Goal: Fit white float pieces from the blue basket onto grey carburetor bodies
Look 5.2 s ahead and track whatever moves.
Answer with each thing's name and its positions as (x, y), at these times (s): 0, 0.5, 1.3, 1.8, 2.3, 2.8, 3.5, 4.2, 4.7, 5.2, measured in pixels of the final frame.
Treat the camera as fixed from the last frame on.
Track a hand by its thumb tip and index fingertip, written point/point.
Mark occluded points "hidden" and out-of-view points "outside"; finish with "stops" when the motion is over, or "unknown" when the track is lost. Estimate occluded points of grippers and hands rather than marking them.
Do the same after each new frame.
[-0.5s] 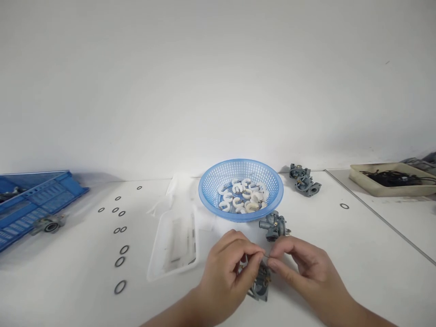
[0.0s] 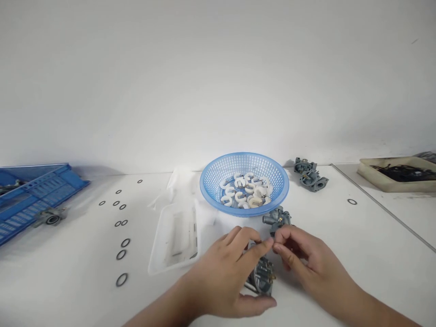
grey carburetor body: (262, 276) (260, 276) (261, 269) (260, 272) (260, 268) stops
thin metal pin: (273, 241) (266, 249) (268, 253) (266, 255) (267, 251) (265, 249) (265, 250) (264, 251) (264, 248) (264, 253)
left hand: (273, 307)/(274, 244) (265, 305)/(266, 256) (273, 308)/(258, 252) (272, 316)/(259, 259) (276, 313)/(257, 260) (275, 307)/(256, 256) (275, 307)/(259, 254) (275, 310)/(262, 254) (272, 308)/(260, 251) (267, 306)/(260, 254)
right hand: (276, 240)/(279, 254) (275, 245)/(278, 257) (271, 250)/(275, 265) (271, 250)/(275, 267) (269, 245)/(275, 262) (267, 243)/(273, 260) (269, 246)/(272, 259) (269, 246)/(274, 261) (268, 244)/(274, 261) (269, 251)/(276, 260)

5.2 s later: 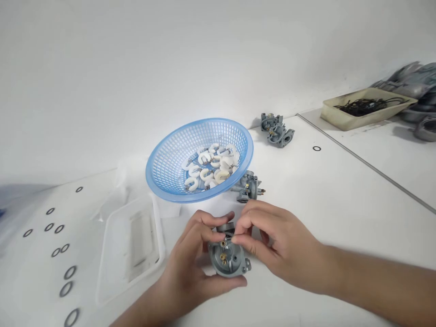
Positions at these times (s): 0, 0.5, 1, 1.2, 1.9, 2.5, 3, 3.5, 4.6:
white horseshoe-shaped float: hidden hidden hidden hidden (194, 175) (188, 219) (206, 238) (201, 243) (216, 242)
left hand: (240, 291)/(225, 242) (245, 284)/(225, 237) (184, 216)/(177, 214) (192, 181)/(194, 176) (202, 184)/(195, 169) (194, 231)/(189, 222) (199, 236)/(203, 246) (219, 255)/(202, 258) (214, 257)/(216, 243)

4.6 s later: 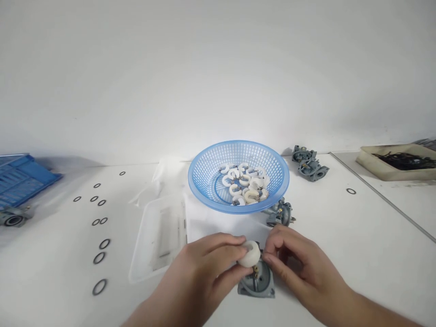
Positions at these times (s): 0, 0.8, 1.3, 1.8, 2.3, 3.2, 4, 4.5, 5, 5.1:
white horseshoe-shaped float: (249, 253) (234, 241) (237, 255) (248, 264) (259, 279) (256, 277) (257, 275) (257, 278) (260, 281) (260, 282)
left hand: (246, 267)/(249, 254) (227, 239)/(236, 240) (227, 259)/(229, 259) (247, 280)/(245, 271) (273, 310)/(259, 256) (273, 307)/(266, 263) (277, 317)/(256, 256) (275, 314)/(256, 258) (276, 313)/(260, 261) (275, 312)/(259, 261)
right hand: (265, 251)/(271, 265) (265, 251)/(271, 266) (266, 253)/(271, 266) (269, 254)/(273, 268) (269, 256)/(275, 270) (269, 255)/(275, 268) (265, 255)/(278, 274) (266, 256)/(279, 275) (267, 255)/(277, 271) (267, 256)/(277, 272)

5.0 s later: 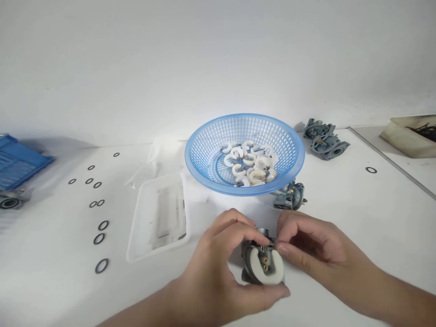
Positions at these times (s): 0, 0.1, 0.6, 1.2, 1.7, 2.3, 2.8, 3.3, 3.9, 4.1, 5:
white horseshoe-shaped float: (266, 266) (266, 267) (265, 265) (267, 269) (265, 269) (267, 272) (268, 275) (270, 275) (270, 267) (268, 262) (265, 259)
thin metal pin: (275, 244) (274, 245) (273, 243) (274, 248) (272, 246) (272, 250) (276, 253) (275, 253) (279, 249) (277, 244) (274, 243)
left hand: (282, 297)/(267, 246) (281, 296)/(266, 247) (280, 296)/(261, 244) (284, 304)/(263, 250) (279, 299)/(260, 251) (277, 298)/(263, 255) (284, 312)/(266, 255) (291, 324)/(263, 256) (287, 303)/(264, 250) (280, 289)/(263, 247) (262, 271)/(265, 242)
right hand: (274, 240)/(284, 255) (275, 241)/(284, 255) (275, 240)/(286, 256) (274, 244)/(288, 262) (273, 240)/(286, 260) (272, 246)/(284, 263) (277, 252)/(279, 258) (274, 248)/(282, 260) (278, 244)/(289, 257) (276, 240)/(287, 255) (273, 239)/(282, 254)

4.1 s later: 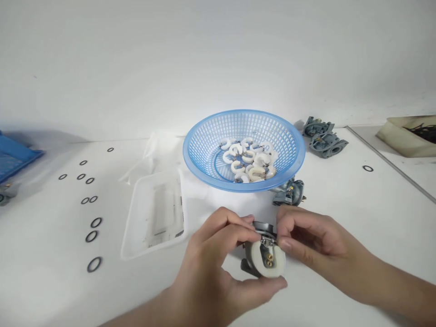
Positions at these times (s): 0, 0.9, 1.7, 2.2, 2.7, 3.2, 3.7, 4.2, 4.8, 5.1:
left hand: (278, 286)/(263, 245) (261, 268)/(265, 240) (274, 280)/(259, 249) (284, 283)/(258, 249) (274, 283)/(264, 248) (262, 273)/(272, 241) (264, 272)/(269, 237) (263, 273)/(268, 237) (268, 278)/(267, 240) (268, 278)/(267, 238)
right hand: (276, 237)/(286, 252) (272, 236)/(281, 251) (270, 232)/(277, 252) (271, 233)/(284, 255) (272, 245)/(287, 253) (280, 248)/(283, 254) (276, 240)/(276, 244) (273, 240)/(274, 247) (275, 242)/(273, 246) (279, 246)/(273, 241)

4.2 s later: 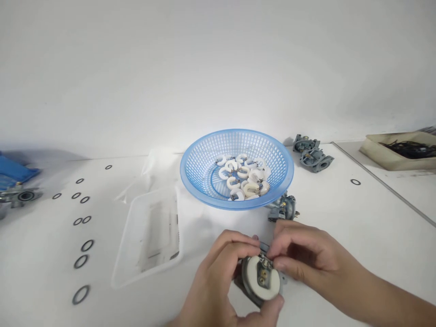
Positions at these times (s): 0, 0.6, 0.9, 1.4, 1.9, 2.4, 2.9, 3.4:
grey carburetor body: (260, 274) (260, 275) (259, 274) (262, 276) (262, 278) (263, 279) (264, 280) (265, 283)
left hand: (262, 298)/(264, 256) (267, 303)/(264, 259) (267, 303)/(263, 258) (270, 309)/(264, 259) (272, 308)/(265, 263) (271, 308)/(265, 264) (273, 306)/(265, 260) (232, 248)/(251, 259)
right hand: (269, 259)/(272, 267) (271, 262)/(270, 266) (275, 266)/(270, 260) (286, 290)/(269, 254) (279, 273)/(269, 258) (275, 272)/(268, 261) (287, 300)/(268, 257) outside/(251, 251)

